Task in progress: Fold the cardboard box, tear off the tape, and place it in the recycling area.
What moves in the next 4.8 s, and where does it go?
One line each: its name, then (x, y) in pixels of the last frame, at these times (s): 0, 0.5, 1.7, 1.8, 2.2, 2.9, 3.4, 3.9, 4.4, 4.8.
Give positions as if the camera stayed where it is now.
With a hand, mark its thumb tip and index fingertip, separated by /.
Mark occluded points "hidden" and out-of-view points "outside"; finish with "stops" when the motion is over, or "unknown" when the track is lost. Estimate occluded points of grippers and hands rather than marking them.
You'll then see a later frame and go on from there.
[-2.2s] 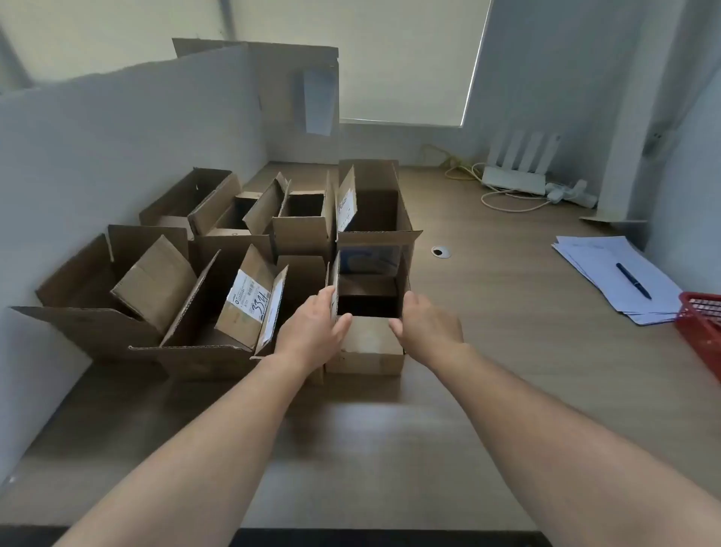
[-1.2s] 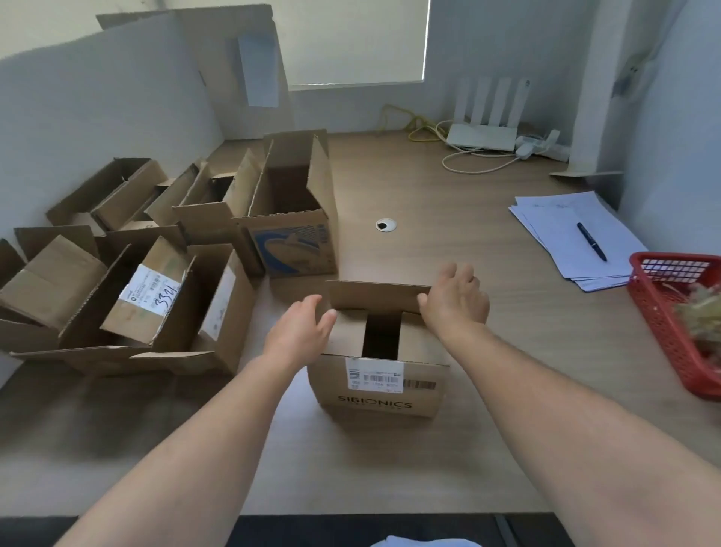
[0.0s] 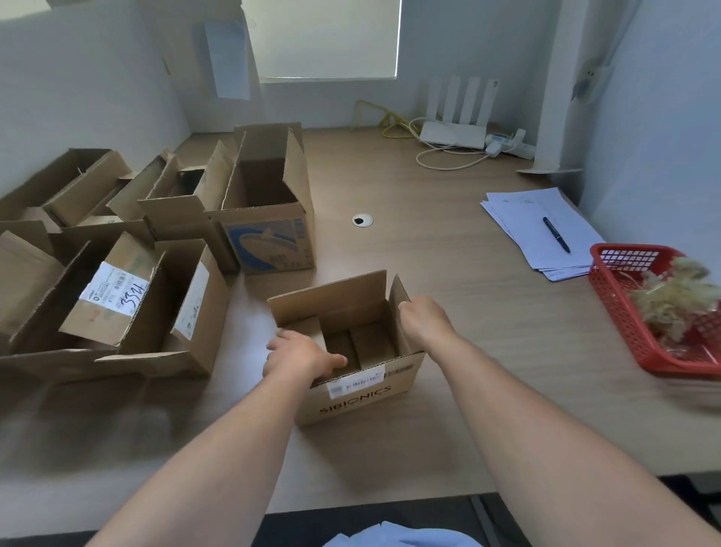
small SIBIONICS cardboard box: (351, 352) (356, 340) (353, 309) (348, 321) (343, 318) (320, 327) (326, 320) (325, 319) (323, 313) (324, 313)
strip of clear packing tape: hidden hidden (347, 269) (343, 283) (342, 286) (348, 282) (354, 278) stops
left hand: (339, 358)/(272, 331) (302, 325)/(307, 329) (290, 290)/(294, 285) (295, 312)/(287, 299) (290, 311)/(282, 295) (336, 305)/(339, 281) (359, 310)/(327, 255) (368, 329)/(338, 255) (370, 325)/(343, 248) (369, 317)/(344, 245)
right hand: (410, 309)/(404, 318) (401, 286)/(403, 302) (409, 283)/(413, 276) (405, 297)/(409, 285) (399, 302)/(405, 283) (364, 362)/(361, 354) (362, 262)/(363, 277) (374, 252)/(363, 249) (357, 250)/(349, 245) (352, 247)/(348, 244)

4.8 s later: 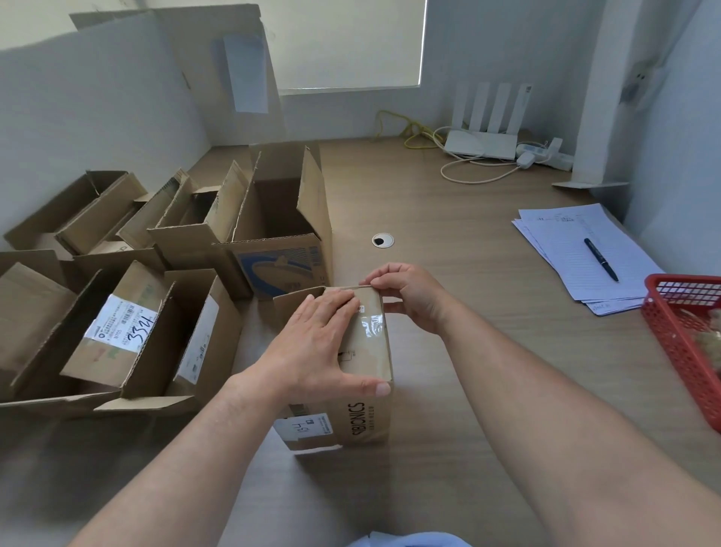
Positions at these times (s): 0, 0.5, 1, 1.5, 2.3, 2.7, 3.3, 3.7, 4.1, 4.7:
small SIBIONICS cardboard box: (338, 370) (336, 373) (337, 375) (339, 375) (341, 376) (339, 363) (342, 353) stops
strip of clear packing tape: (374, 323) (372, 324) (375, 323) (372, 322) (378, 322) (384, 305) (380, 304) (383, 310) stops
left hand: (390, 383)/(363, 286) (391, 389)/(362, 289) (393, 393)/(359, 292) (394, 391)/(361, 292) (394, 390)/(358, 292) (389, 371)/(352, 281) (375, 369)/(356, 277) (376, 367)/(355, 276) stops
right hand: (371, 285)/(367, 282) (376, 274)/(373, 278) (400, 277)/(389, 284) (385, 282)/(382, 294) (404, 292)/(390, 269) (415, 288)/(408, 285) (414, 336)/(424, 327) (393, 358)/(408, 356) (407, 360)/(413, 364) (425, 356)/(429, 360)

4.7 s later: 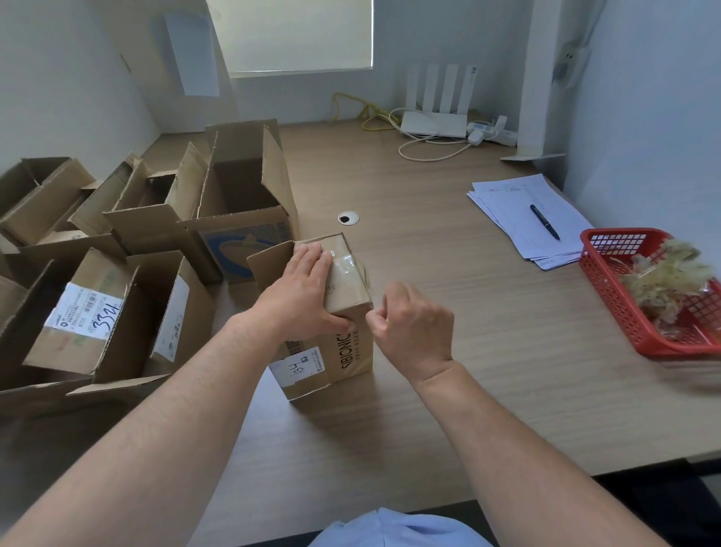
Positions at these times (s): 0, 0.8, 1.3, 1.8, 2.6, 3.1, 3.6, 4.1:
left hand: (354, 321)/(325, 241) (350, 329)/(327, 245) (373, 315)/(341, 257) (370, 315)/(332, 252) stops
right hand: (396, 306)/(399, 309) (397, 287)/(401, 294) (384, 251)/(380, 245) (366, 267)/(363, 265) (344, 261)/(363, 263) (346, 271)/(360, 277) (350, 271)/(359, 276) (357, 261)/(362, 268)

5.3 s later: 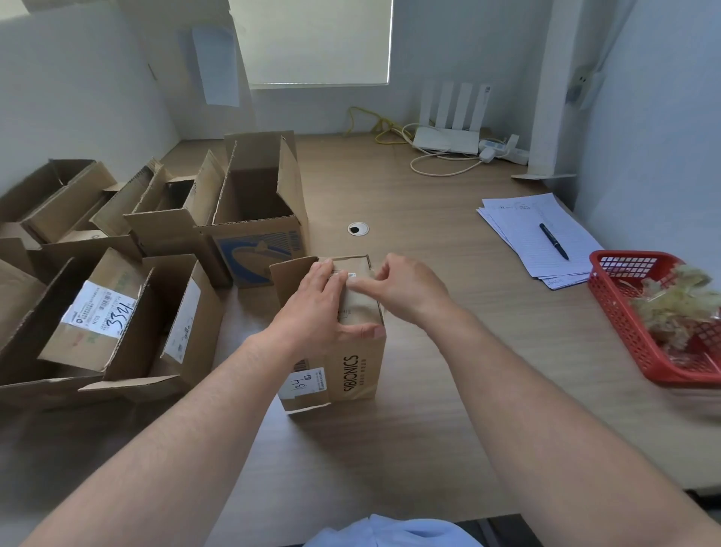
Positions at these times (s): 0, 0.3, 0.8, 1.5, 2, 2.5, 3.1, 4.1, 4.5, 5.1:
small SIBIONICS cardboard box: (331, 335) (329, 336) (326, 336) (315, 349) (314, 351) (313, 351) (313, 350) (305, 355) (301, 357) (371, 353)
strip of clear packing tape: (375, 289) (378, 290) (375, 290) (366, 297) (366, 307) (361, 305) (359, 298) (355, 308) (365, 321) (337, 309)
left hand: (381, 330)/(344, 265) (381, 332)/(341, 266) (374, 333)/(331, 263) (380, 333)/(362, 269) (377, 332)/(354, 275) (376, 329)/(361, 279) (371, 327)/(360, 277) (373, 331)/(354, 294) (369, 333)/(349, 302) (343, 345)/(328, 320)
right hand: (355, 276)/(384, 287) (385, 287)/(383, 288) (381, 286)/(381, 290) (374, 297)/(382, 299) (378, 307)/(375, 304) (369, 302)/(375, 307) (371, 287)/(362, 282) (368, 305)/(372, 303) (375, 314)/(371, 316) (346, 303)/(347, 305)

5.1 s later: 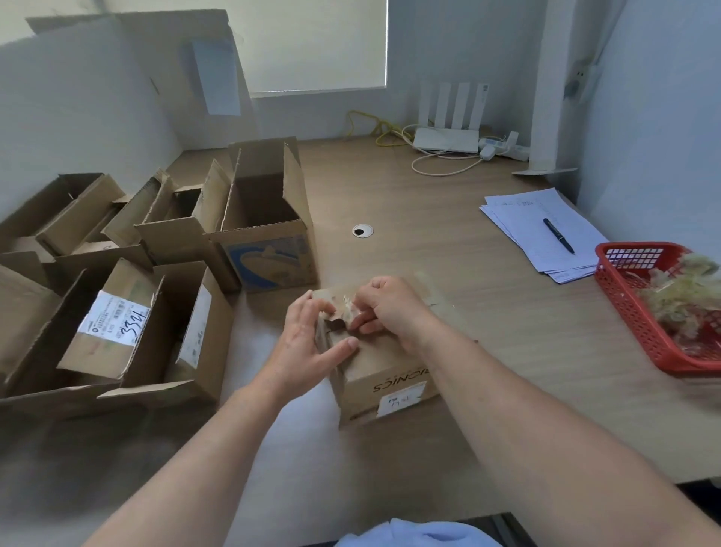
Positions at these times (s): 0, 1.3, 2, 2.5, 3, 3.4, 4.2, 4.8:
small SIBIONICS cardboard box: (383, 352) (398, 354) (358, 327) (360, 347) (367, 341) (364, 345) (355, 372) (353, 378)
strip of clear packing tape: (348, 309) (398, 307) (381, 281) (364, 314) (347, 309) (376, 310) (389, 329) (387, 350)
left hand: (355, 344)/(339, 320) (396, 395)/(360, 308) (344, 369)/(339, 274) (341, 390)/(327, 303) (348, 388)/(334, 303) (348, 390)/(342, 303) (366, 410)/(350, 320) (374, 424)/(349, 334)
right hand: (356, 303)/(357, 305) (409, 299)/(414, 297) (395, 287)/(396, 264) (374, 301)/(371, 302) (351, 313)/(348, 293) (388, 299)/(379, 299) (407, 336)/(399, 323) (398, 339)/(394, 340)

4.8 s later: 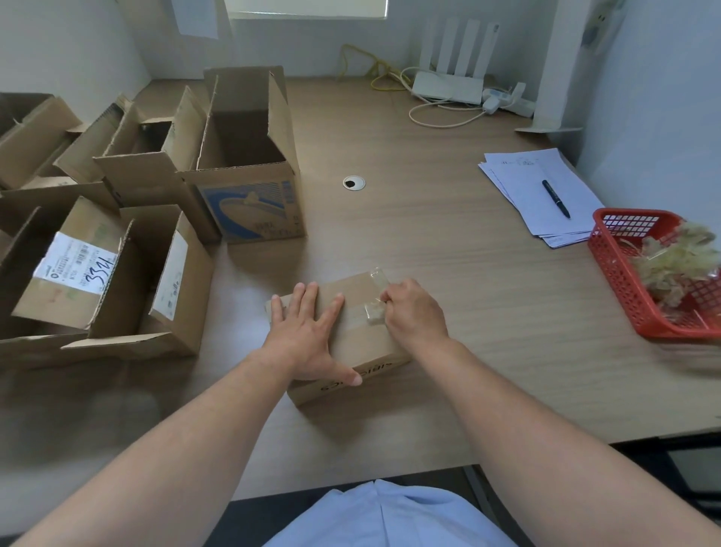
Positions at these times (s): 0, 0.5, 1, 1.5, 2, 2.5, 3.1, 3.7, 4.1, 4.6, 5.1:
small SIBIONICS cardboard box: (340, 335) (339, 335) (340, 334) (353, 330) (358, 323) (358, 318) (357, 319) (355, 323) stops
strip of clear packing tape: (376, 308) (387, 299) (390, 293) (401, 295) (399, 296) (396, 296) (395, 294) (396, 293) (397, 280) stops
left hand: (361, 380)/(338, 290) (360, 378)/(336, 290) (382, 371)/(345, 282) (379, 369)/(353, 284) (384, 368)/(354, 279) (384, 363)/(356, 276) (384, 361)/(357, 278) (380, 362)/(354, 279) (381, 357)/(350, 277) stops
right hand: (389, 297)/(385, 298) (404, 292)/(396, 288) (390, 296)/(395, 293) (414, 270)/(405, 279) (380, 272)/(377, 273) (377, 267)/(377, 265) (373, 268)/(373, 268) (375, 263)/(375, 265) (394, 251)/(399, 256) (409, 242)/(400, 237) (418, 337)/(429, 324)

